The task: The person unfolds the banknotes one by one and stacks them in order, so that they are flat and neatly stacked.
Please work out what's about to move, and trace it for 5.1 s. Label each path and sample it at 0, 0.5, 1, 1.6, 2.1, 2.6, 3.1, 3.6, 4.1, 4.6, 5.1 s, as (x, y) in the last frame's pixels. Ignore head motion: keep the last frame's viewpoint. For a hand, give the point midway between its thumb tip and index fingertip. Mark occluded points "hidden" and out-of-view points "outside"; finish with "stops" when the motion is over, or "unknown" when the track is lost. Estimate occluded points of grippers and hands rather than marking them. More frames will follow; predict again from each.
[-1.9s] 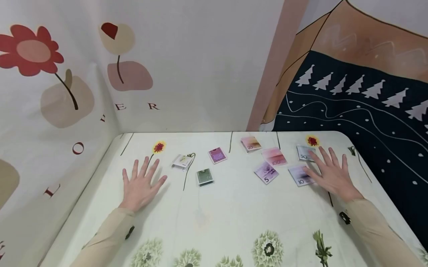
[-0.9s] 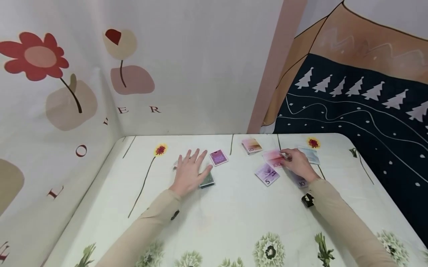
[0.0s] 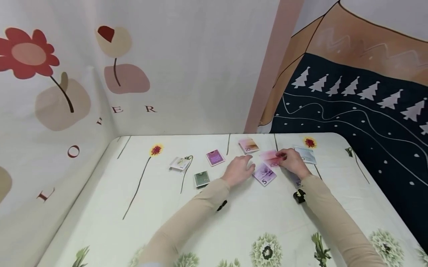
pink 100 banknote: (272, 158) (271, 158) (271, 157) (268, 151) (256, 151) (244, 151) (236, 151) (232, 155) (229, 162) (230, 170) (230, 172)
pinkish-brown 20 banknote: (249, 145) (249, 145) (249, 145) (243, 143) (237, 140) (233, 140) (232, 143) (231, 147) (230, 151) stops
left hand: (248, 161) (261, 163) (258, 156) (255, 149) (243, 148) (234, 150) (229, 150) (227, 153) (223, 157) (212, 165) (204, 171)
right hand: (272, 159) (271, 160) (272, 158) (272, 151) (260, 153) (241, 156) (233, 155) (228, 159) (226, 166) (238, 167) (244, 171)

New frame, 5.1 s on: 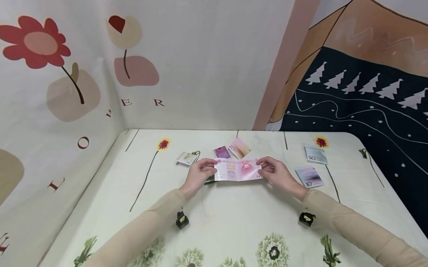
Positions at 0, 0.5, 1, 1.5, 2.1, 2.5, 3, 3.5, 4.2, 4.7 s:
pink 100 banknote: (238, 170) (238, 177) (239, 190) (242, 196) stops
left hand: (211, 168) (209, 175) (211, 188) (214, 195) (215, 195) (216, 193) (222, 185) (232, 171) (254, 157) (260, 161)
right hand: (252, 169) (253, 176) (254, 190) (256, 195) (255, 194) (256, 194) (260, 178) (273, 166) (307, 151) (317, 155)

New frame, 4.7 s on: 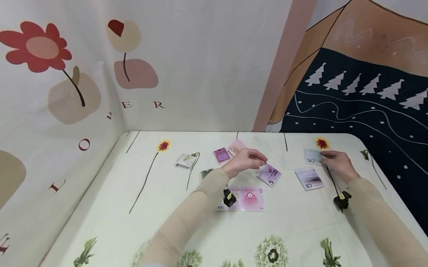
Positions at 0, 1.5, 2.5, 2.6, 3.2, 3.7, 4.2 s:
green 50 banknote: (314, 156) (295, 157) (286, 156) (285, 156) (275, 155) (269, 156) (264, 156)
left hand: (260, 163) (286, 155) (278, 157) (276, 156) (268, 155) (266, 157) (253, 156)
right hand: (317, 157) (295, 159) (285, 158) (282, 158) (273, 153) (266, 154) (269, 151)

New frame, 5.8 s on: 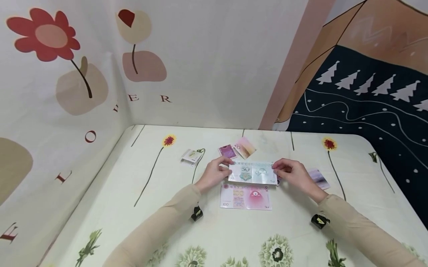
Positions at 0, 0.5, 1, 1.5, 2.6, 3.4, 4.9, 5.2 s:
green 50 banknote: (253, 172) (250, 176) (248, 184) (247, 191) (247, 195) stops
left hand: (226, 168) (223, 172) (221, 180) (219, 189) (220, 191) (219, 192) (227, 164) (229, 159)
right hand: (269, 170) (267, 173) (264, 180) (263, 187) (261, 192) (260, 193) (252, 163) (248, 158)

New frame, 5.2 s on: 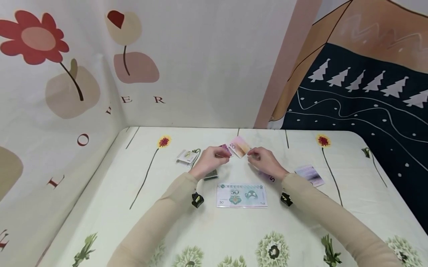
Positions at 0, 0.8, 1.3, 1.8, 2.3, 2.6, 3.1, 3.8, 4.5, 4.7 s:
pinkish-brown 20 banknote: (239, 147) (239, 147) (239, 148) (239, 147) (238, 148) (237, 150) (238, 147) (239, 150) (241, 158) (244, 158)
left hand: (224, 158) (224, 149) (228, 144) (228, 143) (227, 142) (226, 147) (227, 146) (230, 151) (237, 159) (236, 159)
right hand: (243, 157) (239, 152) (239, 153) (240, 153) (239, 154) (237, 155) (232, 151) (234, 149) (239, 156) (243, 155)

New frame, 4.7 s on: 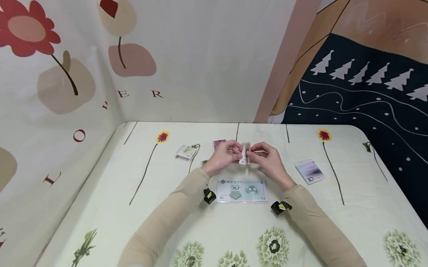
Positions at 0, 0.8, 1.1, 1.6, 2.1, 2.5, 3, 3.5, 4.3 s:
pinkish-brown 20 banknote: (245, 154) (244, 152) (242, 154) (240, 159) (240, 168) (241, 178) (243, 188) stops
left hand: (236, 155) (216, 152) (214, 153) (213, 159) (213, 166) (213, 175) (216, 186) stops
right hand: (243, 151) (262, 149) (260, 149) (255, 156) (256, 166) (256, 176) (258, 185) (257, 187) (256, 188)

